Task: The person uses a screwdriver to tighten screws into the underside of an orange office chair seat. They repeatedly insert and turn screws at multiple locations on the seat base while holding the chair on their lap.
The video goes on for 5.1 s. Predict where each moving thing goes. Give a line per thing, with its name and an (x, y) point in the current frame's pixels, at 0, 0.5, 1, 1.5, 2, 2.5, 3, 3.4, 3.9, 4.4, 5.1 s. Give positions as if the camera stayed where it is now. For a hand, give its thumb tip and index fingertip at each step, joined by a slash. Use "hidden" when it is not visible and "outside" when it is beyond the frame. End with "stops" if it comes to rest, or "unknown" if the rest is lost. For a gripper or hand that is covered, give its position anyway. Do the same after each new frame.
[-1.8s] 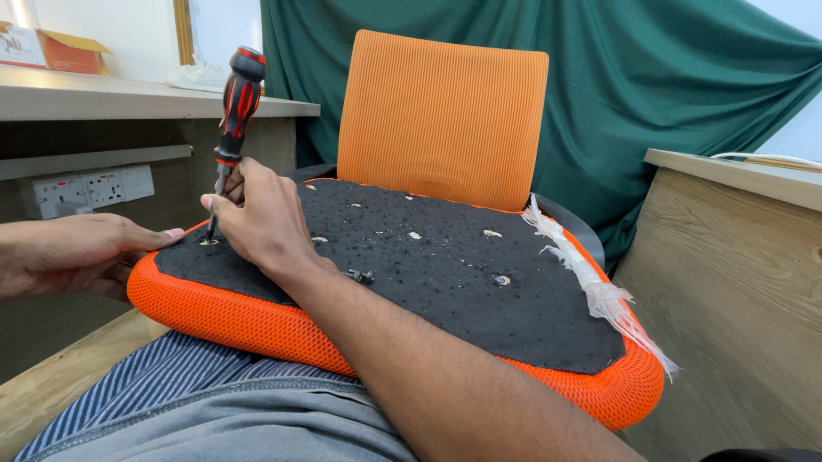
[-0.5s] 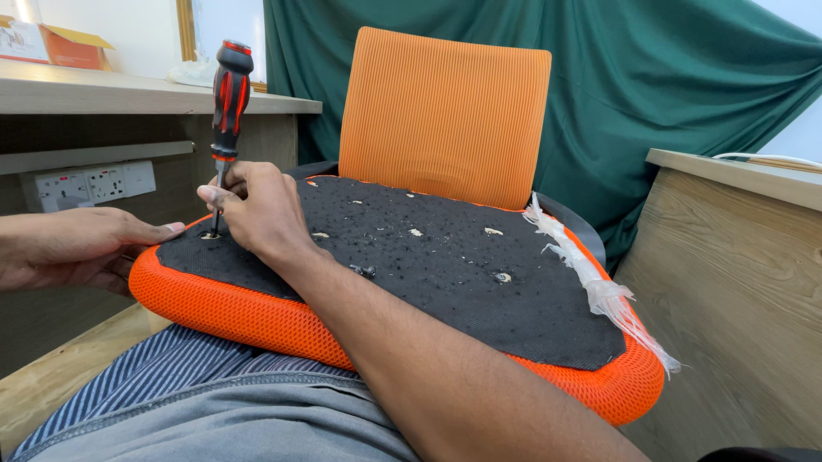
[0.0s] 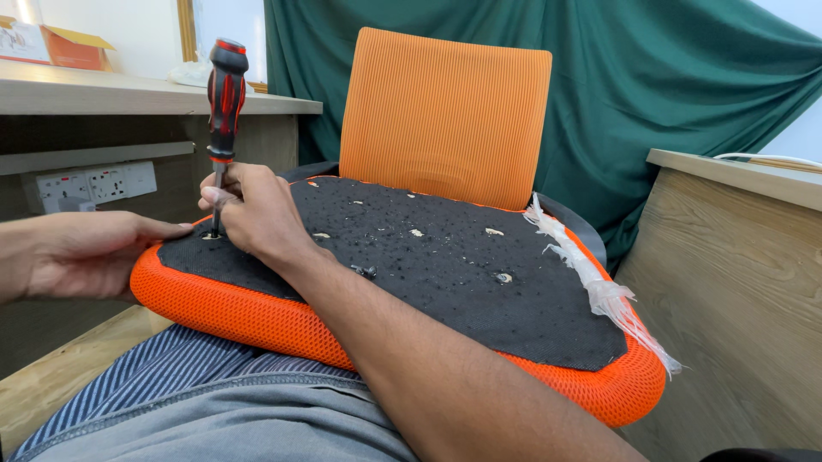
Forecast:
red and black screwdriver: (222, 135) (240, 139) (238, 138) (241, 140) (225, 134) (228, 135) (235, 126) (233, 160) (183, 178) (196, 157) (222, 158)
left hand: (186, 226)/(202, 253) (197, 229)/(207, 241) (199, 230)/(209, 240) (197, 228)/(204, 236) (197, 228)/(206, 238) (195, 229)/(206, 244) (196, 233)/(206, 247) (170, 148)/(210, 191) (187, 166)/(199, 175) (179, 159)/(177, 154) (179, 227)/(169, 277)
right hand: (201, 188)/(207, 189) (207, 183)/(216, 195) (195, 189)/(220, 202) (204, 185)/(209, 196) (206, 189)/(209, 195) (202, 190)/(211, 194) (218, 181)/(226, 180) (266, 173)/(260, 162) (218, 167)/(236, 189) (200, 212)/(220, 185) (204, 211)/(225, 201)

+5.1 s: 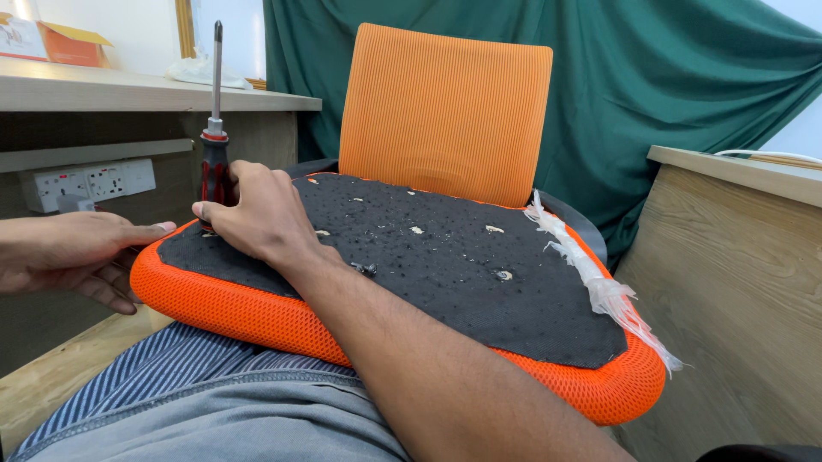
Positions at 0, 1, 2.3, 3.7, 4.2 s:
red and black screwdriver: (214, 154) (239, 141) (206, 156) (486, 196) (529, 220)
left hand: (172, 224)/(162, 275) (173, 216)/(170, 270) (184, 230)/(191, 251) (421, 285)/(422, 265) (402, 278)/(418, 262)
right hand: (196, 208)/(218, 197) (214, 193)/(233, 185) (194, 196)/(222, 198) (473, 192)/(466, 215) (510, 210)/(499, 232)

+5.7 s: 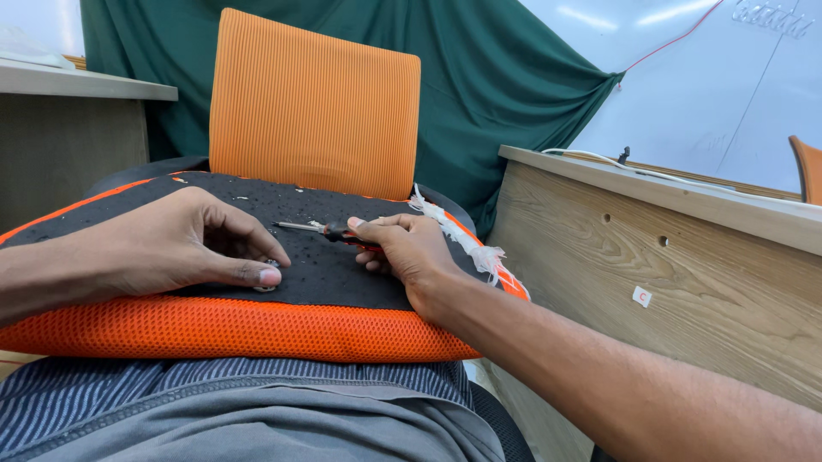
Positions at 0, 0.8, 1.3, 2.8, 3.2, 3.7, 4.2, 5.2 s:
red and black screwdriver: (353, 234) (397, 174) (387, 176) (314, 150) (312, 148) (300, 145) (287, 144) (280, 143)
black screw: (271, 264) (271, 269) (267, 272) (269, 277) (271, 278) stops
left hand: (273, 280)/(282, 264) (271, 285)/(289, 250) (271, 286)/(284, 258) (273, 289)/(280, 269) (269, 292)/(291, 262) (271, 289)/(289, 259) (271, 284)/(280, 263) (285, 246)/(274, 246)
right hand: (354, 222)/(359, 237) (379, 150)/(392, 159) (351, 228)/(353, 225) (273, 215)/(287, 207) (270, 213)/(289, 206) (262, 217)/(283, 216) (265, 216)/(282, 218) (267, 196)/(264, 198)

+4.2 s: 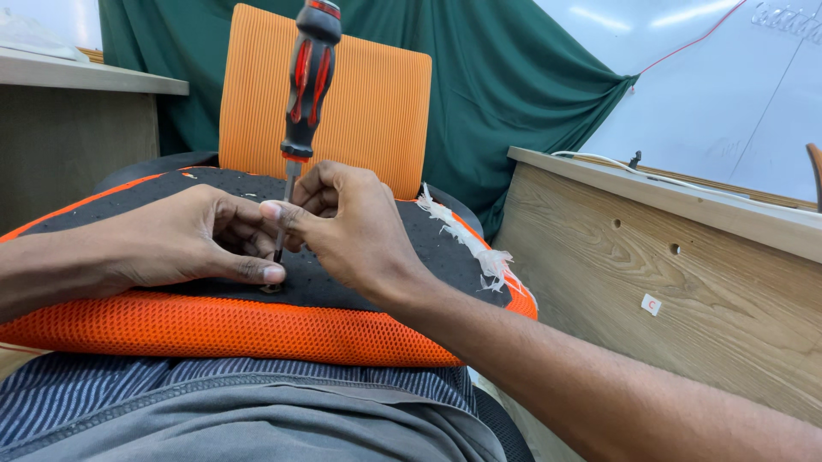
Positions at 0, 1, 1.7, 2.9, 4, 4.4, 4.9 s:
red and black screwdriver: (299, 135) (292, 134) (297, 138) (292, 138) (313, 142) stops
left hand: (280, 276)/(289, 255) (294, 239)/(283, 238) (281, 221)/(290, 230) (275, 234)/(284, 229) (287, 228)/(289, 231) (289, 232)/(294, 236) (287, 236)/(289, 240)
right hand: (276, 207)/(292, 210) (278, 187)/(274, 190) (291, 184)/(289, 189) (272, 182)/(282, 196) (306, 128)/(305, 123) (306, 127)/(315, 128) (307, 134)/(323, 132)

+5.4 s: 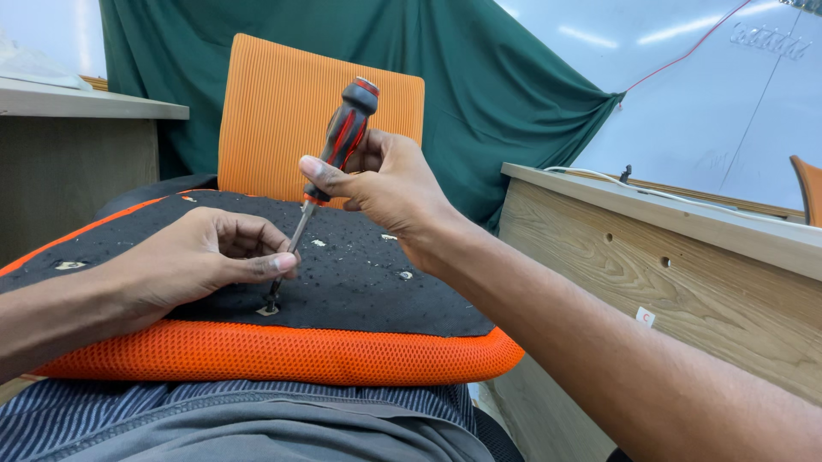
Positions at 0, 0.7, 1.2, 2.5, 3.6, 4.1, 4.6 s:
red and black screwdriver: (324, 177) (326, 180) (317, 179) (318, 178) (321, 183) (312, 182) (302, 180)
left hand: (294, 265)/(290, 272) (296, 268)/(282, 277) (297, 274)/(290, 286) (286, 264)/(292, 270) (285, 267)/(291, 268) (280, 265)/(293, 267) (278, 269)/(293, 271)
right hand: (307, 167)/(326, 170) (317, 163)/(310, 151) (308, 161)/(306, 156) (307, 179)/(322, 175) (298, 179)/(324, 186) (302, 171)/(307, 170) (303, 172)/(296, 154)

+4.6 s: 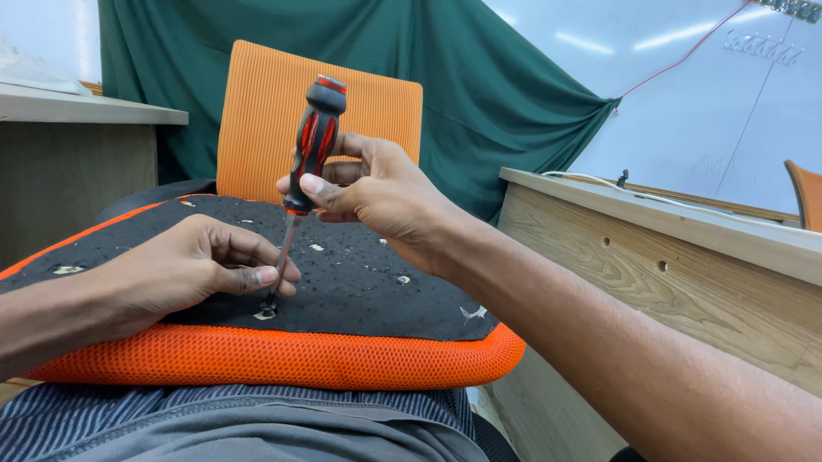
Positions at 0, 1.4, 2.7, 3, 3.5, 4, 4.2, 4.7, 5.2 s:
red and black screwdriver: (302, 187) (325, 194) (303, 189) (319, 194) (315, 197) (306, 197) (300, 196) (299, 193) (263, 174)
left hand: (277, 275)/(292, 277) (292, 277)/(283, 288) (289, 267)/(290, 290) (293, 271)/(286, 277) (286, 273)/(284, 283) (280, 270)/(291, 279) (290, 271)/(289, 285) (285, 270)/(292, 280) (270, 244)/(285, 251)
right hand: (303, 180)/(296, 161) (294, 174)/(329, 190) (297, 181)/(293, 172) (302, 183)/(321, 184) (293, 191)/(316, 185) (299, 196)/(301, 175) (284, 193)/(291, 173) (278, 184)/(294, 168) (315, 90)/(279, 159)

